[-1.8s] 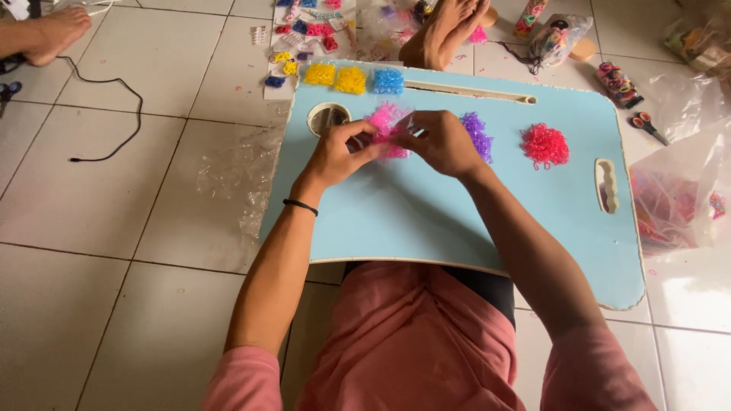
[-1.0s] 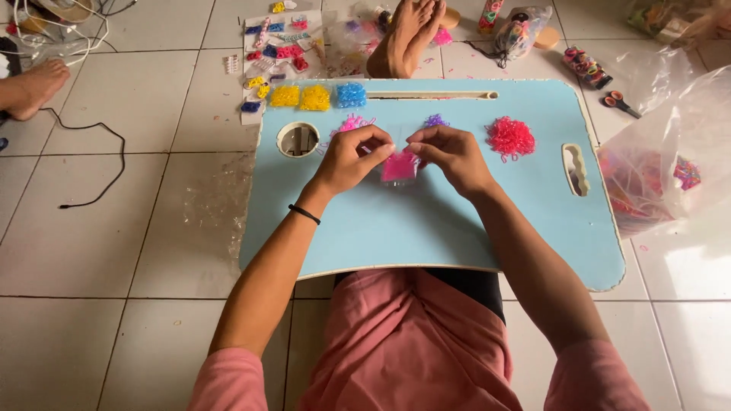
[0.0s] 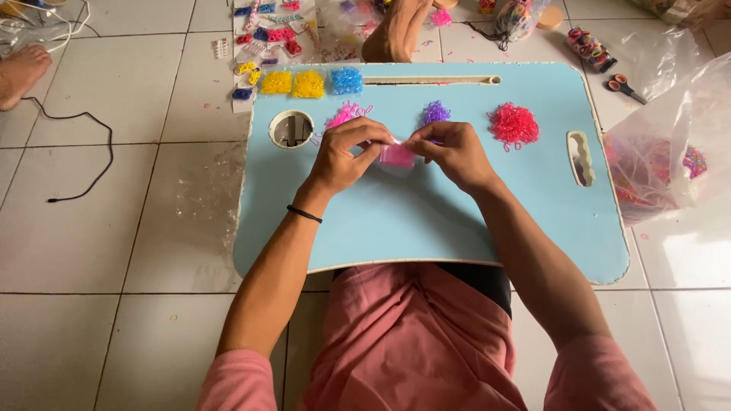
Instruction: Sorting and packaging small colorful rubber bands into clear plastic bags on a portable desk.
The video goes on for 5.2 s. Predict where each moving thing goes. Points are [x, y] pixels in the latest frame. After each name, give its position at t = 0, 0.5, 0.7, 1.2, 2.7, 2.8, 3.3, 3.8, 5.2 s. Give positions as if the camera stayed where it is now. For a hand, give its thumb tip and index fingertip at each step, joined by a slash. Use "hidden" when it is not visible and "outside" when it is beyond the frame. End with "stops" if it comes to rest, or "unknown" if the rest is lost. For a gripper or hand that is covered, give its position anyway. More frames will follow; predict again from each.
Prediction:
packed bag of pink rubber bands: [396, 155] [401, 157] [399, 153] [394, 166] [385, 93] stops
packed bag of blue rubber bands: [346, 80] [346, 80] [346, 80] [346, 80] [346, 80] [346, 80] [345, 87] [421, 78] [414, 91]
left hand: [384, 140]/[394, 142] [391, 143]/[393, 142] [388, 137]/[387, 138] [383, 140]/[385, 142] [296, 105]/[294, 101] [294, 104]/[293, 100] [297, 106]/[295, 100] stops
right hand: [413, 147]/[412, 148] [407, 148]/[407, 143] [411, 144]/[411, 139] [415, 144]/[407, 129] [404, 67]/[401, 66] [393, 61]/[394, 54] [361, 68]/[353, 57] [435, 57]/[433, 44] [372, 207]/[357, 188]

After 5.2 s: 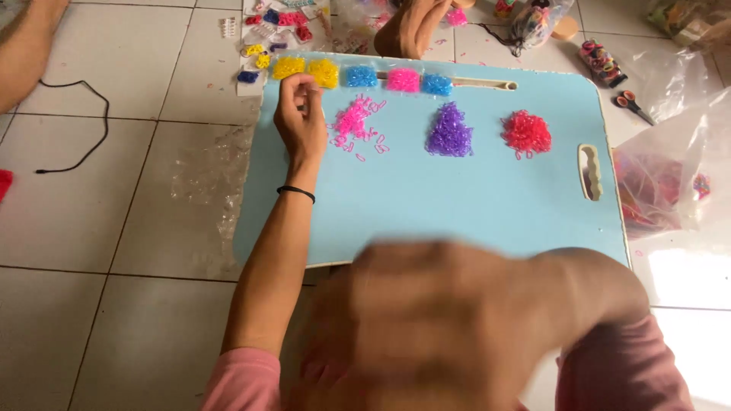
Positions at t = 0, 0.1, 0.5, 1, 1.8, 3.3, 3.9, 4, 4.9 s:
pile of loose pink rubber bands: [355, 121] [355, 121] [355, 121] [351, 126] [343, 130] [352, 147] hidden hidden hidden
left hand: [315, 91]/[313, 83] [308, 89]/[308, 82] [309, 90]/[307, 84] [272, 89]/[288, 85] [283, 85]/[292, 81] [293, 85]/[299, 82] [298, 86]/[304, 81] [299, 84]/[305, 81] [226, 246]/[193, 241]
right hand: [398, 199]/[386, 178] [422, 206]/[413, 184] [472, 179]/[458, 164] [363, 110]/[363, 99] [336, 127]/[334, 126] [341, 131]/[345, 106] [342, 155]/[335, 143] [354, 149]/[352, 148] [338, 156]/[345, 132]

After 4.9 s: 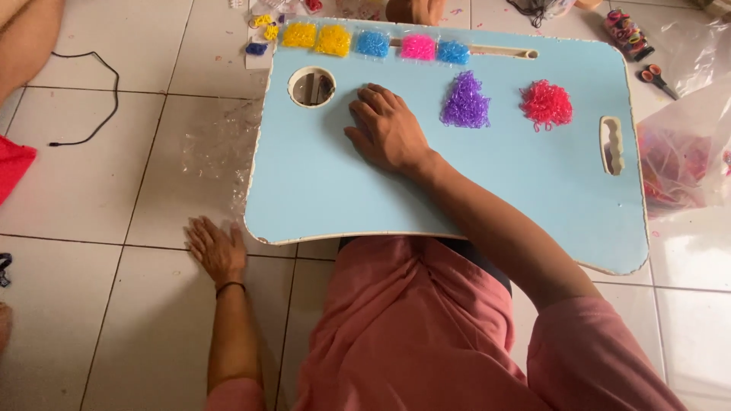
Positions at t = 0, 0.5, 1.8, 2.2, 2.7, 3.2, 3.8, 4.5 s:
small clear plastic bag: hidden hidden [393, 78] [392, 89] [390, 101] [390, 103] [397, 88] [388, 96]
left hand: [234, 224]/[202, 219] [247, 207]/[243, 202] [407, 97]/[366, 27] [393, 96]/[387, 81] [395, 99]/[391, 81] [399, 103]/[390, 73] [398, 100]/[390, 91] [403, 108]/[393, 84]
right hand: [344, 132]/[352, 108] [348, 133]/[354, 107] [418, 69]/[419, 90] [406, 87]/[402, 89] [412, 86]/[403, 96] [405, 92]/[399, 94] [410, 79]/[416, 92] [399, 93]/[398, 92]

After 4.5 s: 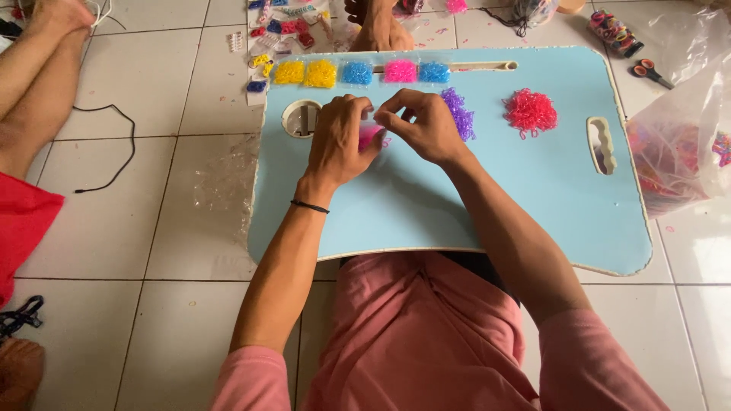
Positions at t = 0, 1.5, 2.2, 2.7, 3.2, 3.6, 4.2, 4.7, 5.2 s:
small clear plastic bag: [370, 121] [335, 113] [324, 114] [328, 116] [334, 117] [334, 116] [342, 120] [357, 126] [351, 130]
pile of loose pink rubber bands: [373, 138] [373, 138] [359, 153] [357, 151] [359, 149] [363, 149] [368, 153] stops
left hand: [385, 131]/[372, 110] [357, 119]/[340, 91] [351, 120]/[330, 99] [352, 123]/[333, 102] [354, 126]/[338, 107] [349, 122]/[334, 105] [356, 128]/[342, 112] [364, 139]/[363, 118] [363, 135]/[357, 118]
right hand: [380, 118]/[379, 117] [401, 94]/[386, 90] [368, 161]/[349, 143] [365, 155]/[359, 147] [363, 143]/[360, 136] [370, 136]/[367, 128] [374, 125]/[375, 115] [366, 136]/[361, 129] [361, 146]/[355, 131]

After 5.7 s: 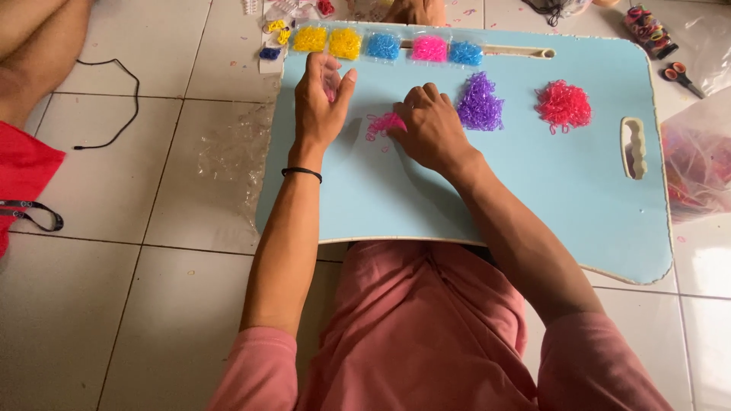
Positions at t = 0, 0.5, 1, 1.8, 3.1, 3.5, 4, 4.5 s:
small clear plastic bag: [331, 85] [334, 82] [325, 80] [364, 140] [378, 107] [374, 105] [378, 106] [370, 91]
pile of loose pink rubber bands: [385, 124] [389, 127] [403, 126] stops
left hand: [353, 74]/[338, 68] [357, 78]/[342, 71] [336, 65]/[350, 67] [380, 151]/[404, 153] [384, 115]/[386, 105] [389, 109]/[388, 103] [394, 115]/[396, 99] [386, 107]/[385, 94]
right hand: [391, 130]/[401, 118] [395, 115]/[399, 113] [399, 110]/[400, 108] [390, 119]/[380, 132] [400, 102]/[394, 106] [394, 110]/[392, 110] [395, 110]/[383, 98] [400, 91]/[403, 87]

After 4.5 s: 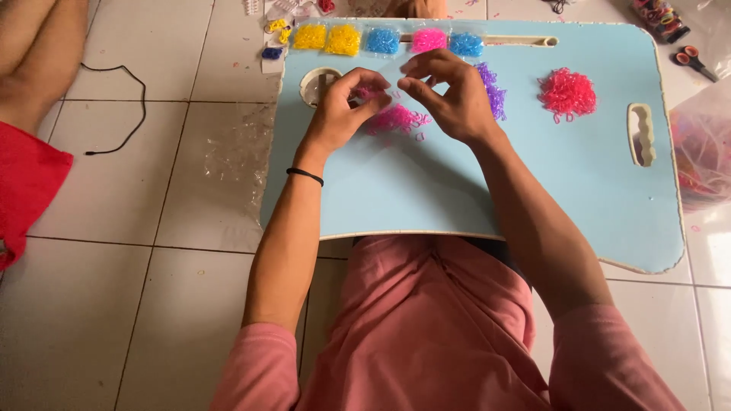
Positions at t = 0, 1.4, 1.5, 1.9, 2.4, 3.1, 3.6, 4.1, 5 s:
small clear plastic bag: [370, 87] [358, 87] [364, 89] [382, 105] [350, 86] [335, 81] [374, 84] [384, 93] [377, 83]
pile of loose pink rubber bands: [397, 120] [397, 120] [397, 120] [397, 120] [397, 120] [390, 124] [417, 121] stops
left hand: [387, 102]/[386, 90] [372, 95]/[364, 76] [376, 99]/[371, 82] [394, 109]/[390, 89] [360, 83]/[371, 64] [332, 70]/[350, 53] [377, 96]/[374, 72] [385, 100]/[382, 76] [379, 80]/[382, 73]
right hand: [400, 85]/[404, 82] [403, 90]/[407, 88] [401, 86]/[405, 83] [396, 98]/[383, 96] [417, 63]/[418, 49] [391, 120]/[390, 115] [421, 60]/[429, 50] [409, 78]/[405, 63] [400, 88]/[393, 81]

